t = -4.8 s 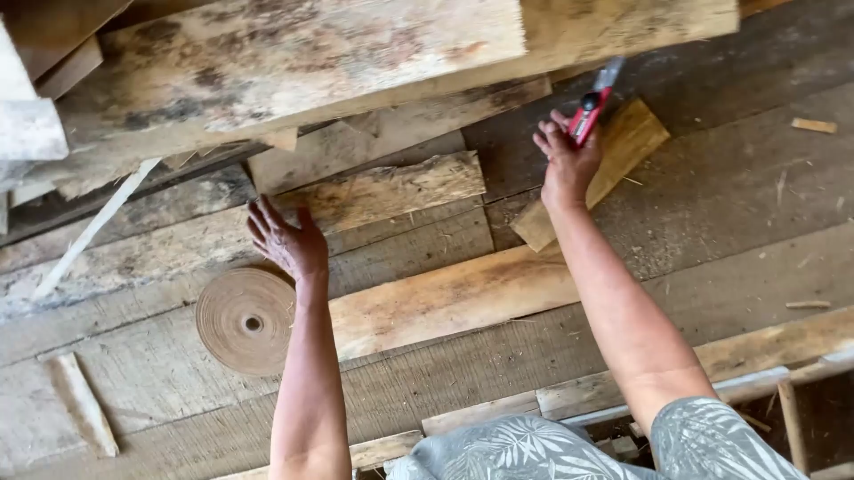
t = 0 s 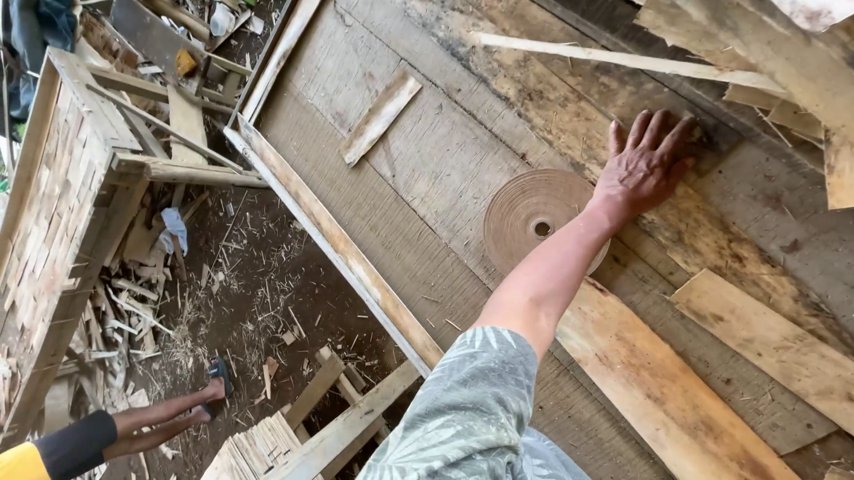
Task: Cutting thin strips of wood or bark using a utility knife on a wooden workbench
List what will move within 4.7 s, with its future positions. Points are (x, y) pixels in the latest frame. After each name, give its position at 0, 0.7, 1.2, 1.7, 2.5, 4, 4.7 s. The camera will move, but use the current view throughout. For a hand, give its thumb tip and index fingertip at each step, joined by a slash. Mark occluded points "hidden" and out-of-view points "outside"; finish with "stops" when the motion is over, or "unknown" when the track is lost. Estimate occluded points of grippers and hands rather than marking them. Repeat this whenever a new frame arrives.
red utility knife: hidden hidden outside (500, 358) (564, 153) (283, 79) (290, 83)
long pale thin wood strip: (283, 53) (283, 53) (283, 53) (283, 53) (283, 53) (283, 53) (298, 85)
left hand: (692, 160)/(692, 115) (678, 176)/(677, 126) (436, 315)/(426, 285) (312, 264)/(299, 243) (292, 220)/(283, 199) (256, 124)/(243, 77) (256, 125)/(250, 89)

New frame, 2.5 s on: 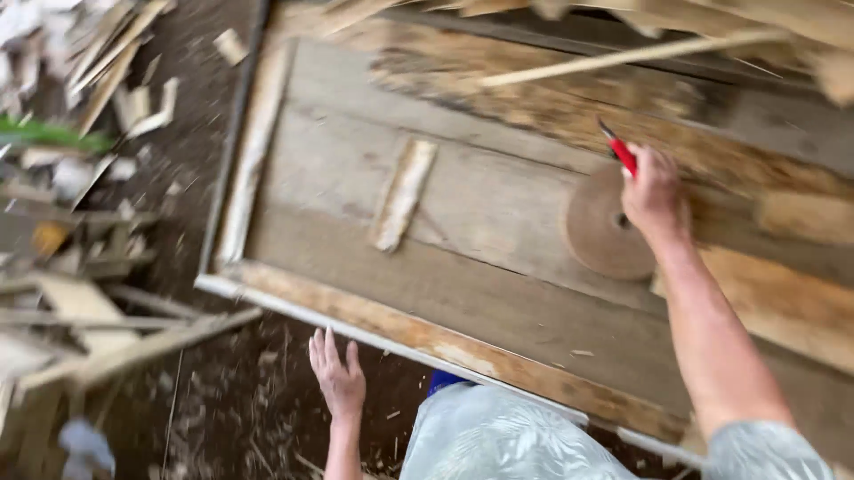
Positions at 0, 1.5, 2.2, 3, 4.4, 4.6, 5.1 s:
red utility knife: (619, 149) (254, 203) (261, 204) (275, 234) (352, 204) stops
long pale thin wood strip: (256, 149) (256, 149) (262, 205) (298, 216) (228, 175) stops
left hand: (351, 347)/(327, 329) (229, 266)/(195, 222) (229, 268)/(203, 232) (196, 222)/(182, 188) (230, 132)/(248, 132) (234, 207)/(246, 215) (263, 253)/(270, 255)
right hand: (627, 169)/(627, 147) (245, 231)/(250, 224) (247, 227)/(251, 218) (255, 258)/(266, 249) (337, 213)/(347, 215) (335, 207)/(343, 208) (335, 208)/(340, 209)

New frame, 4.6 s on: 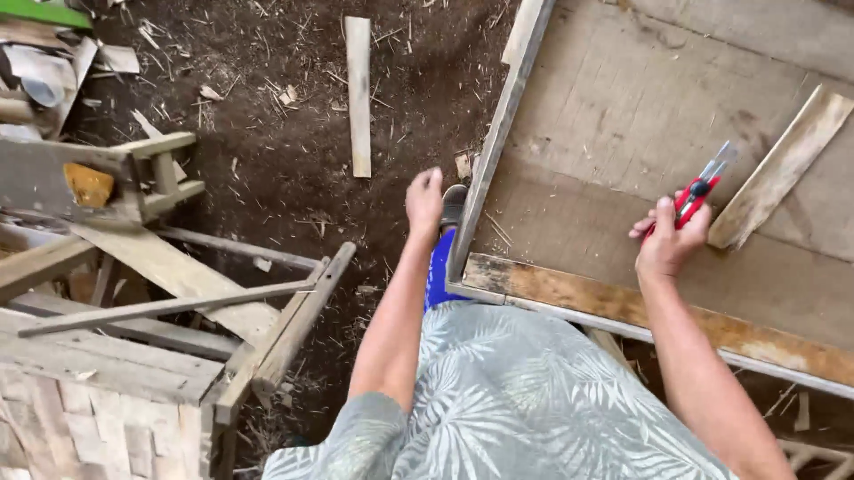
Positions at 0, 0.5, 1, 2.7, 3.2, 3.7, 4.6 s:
red utility knife: (697, 193) (698, 193) (674, 211) (537, 331) (536, 277) (533, 202) (655, 208)
long pale thin wood strip: (359, 96) (359, 96) (359, 96) hidden hidden hidden (478, 112)
left hand: (441, 173)/(446, 178) (451, 219)/(451, 218) (398, 224)/(398, 227) unknown
right hand: (670, 204)/(678, 203) (666, 203)/(673, 205) (647, 210)/(651, 225) (547, 328)/(536, 340) (587, 391)/(569, 383) (518, 188)/(532, 198) (614, 202)/(623, 216)

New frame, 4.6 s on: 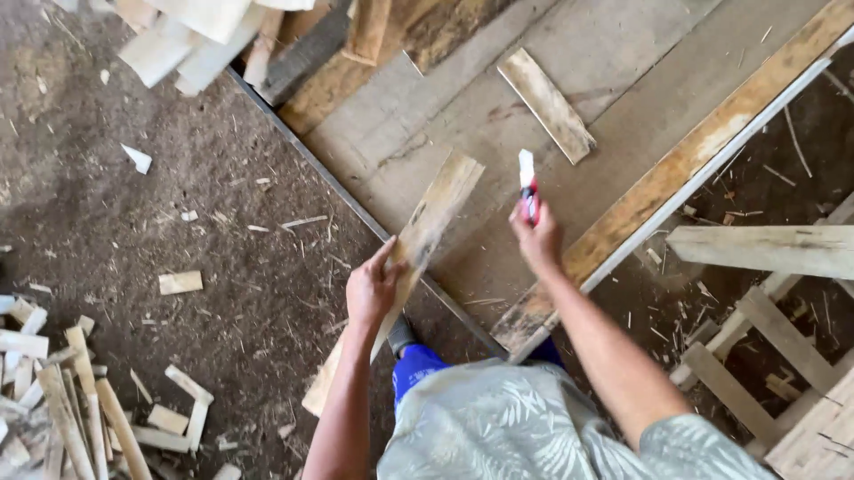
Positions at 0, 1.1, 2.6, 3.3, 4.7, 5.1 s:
red utility knife: (528, 193) (595, 66) (492, 119) (502, 124) (524, 136) (512, 112)
long pale thin wood strip: (398, 277) (452, 242) (447, 200) (447, 181) (448, 181) (444, 189)
left hand: (403, 270)/(395, 243) (474, 200)/(454, 174) (487, 140)/(469, 125) (484, 138)/(468, 123) (492, 129)/(469, 121) (491, 129)/(467, 120)
right hand: (509, 218)/(524, 216) (591, 94)/(608, 75) (520, 127)/(494, 111) (536, 128)/(505, 116) (556, 143)/(528, 127) (534, 123)/(516, 102)

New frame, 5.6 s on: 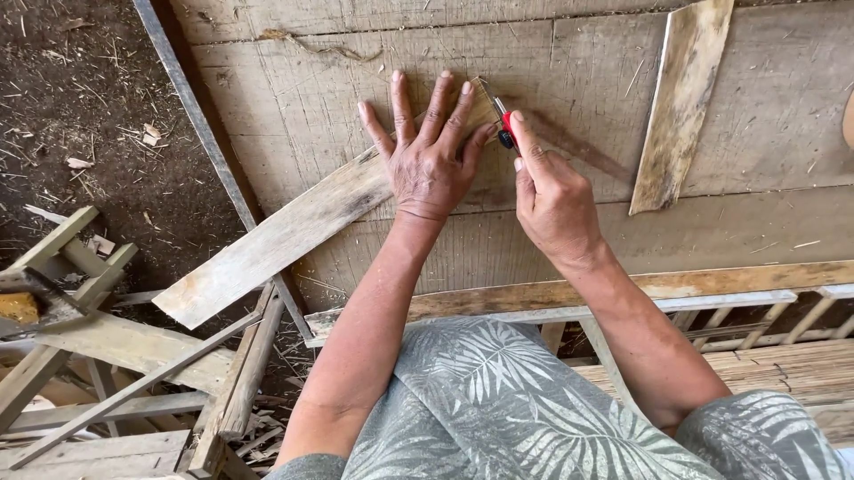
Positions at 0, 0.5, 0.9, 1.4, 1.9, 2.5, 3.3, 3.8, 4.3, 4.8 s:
red utility knife: (506, 123) (504, 122) (509, 125) (505, 124) (508, 129) (522, 156) (526, 140) (507, 122) (507, 131) (526, 160)
right hand: (522, 161)/(518, 119) (522, 163)/(517, 121) (524, 164)/(519, 121) (521, 164)/(516, 120) (527, 175)/(519, 130) (531, 195)/(530, 158) (532, 175)/(537, 139) (520, 159)/(513, 119) (525, 171)/(512, 128) (537, 202)/(534, 162)

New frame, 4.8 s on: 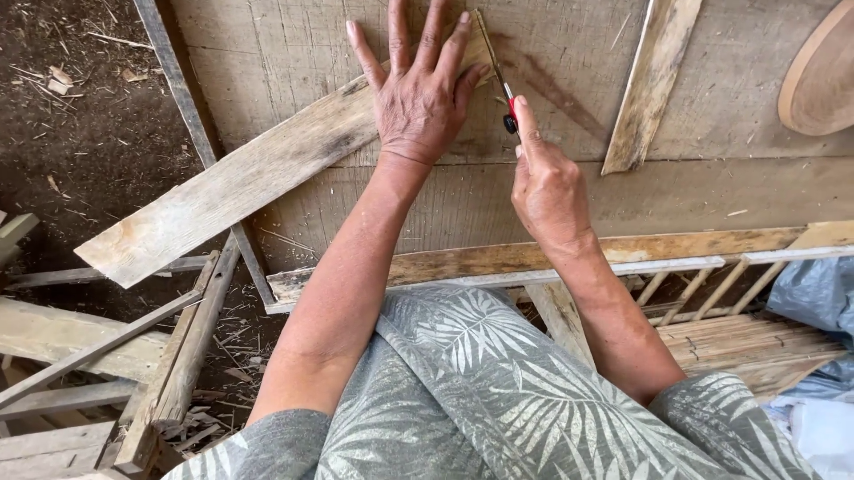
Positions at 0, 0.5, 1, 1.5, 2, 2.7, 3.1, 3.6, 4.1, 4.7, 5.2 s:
red utility knife: (511, 109) (594, 82) (610, 100) stops
long pale thin wood strip: (291, 155) (291, 149) (316, 168) (307, 261) (270, 297) (335, 316) (426, 289) (555, 233) (582, 207) (480, 152) (420, 136)
left hand: (488, 61)/(467, 17) (470, 78)/(446, 14) (446, 93)/(451, 79) (427, 205)/(434, 191) (360, 195)/(360, 180) (385, 223)/(383, 201) (433, 291)/(432, 273) (405, 344)/(401, 335) (375, 305)/(379, 297) (409, 289)/(381, 225) (368, 269)/(366, 236)
right hand: (522, 151)/(526, 104) (596, 110)/(618, 74) (491, 78)/(494, 47) (466, 173)/(464, 170) (476, 71)/(478, 71) (529, 270)/(546, 245) (552, 194)/(556, 180) (744, 110)/(748, 100) (748, 111)/(764, 78) (530, 109)/(539, 85) (456, 113)/(461, 83)

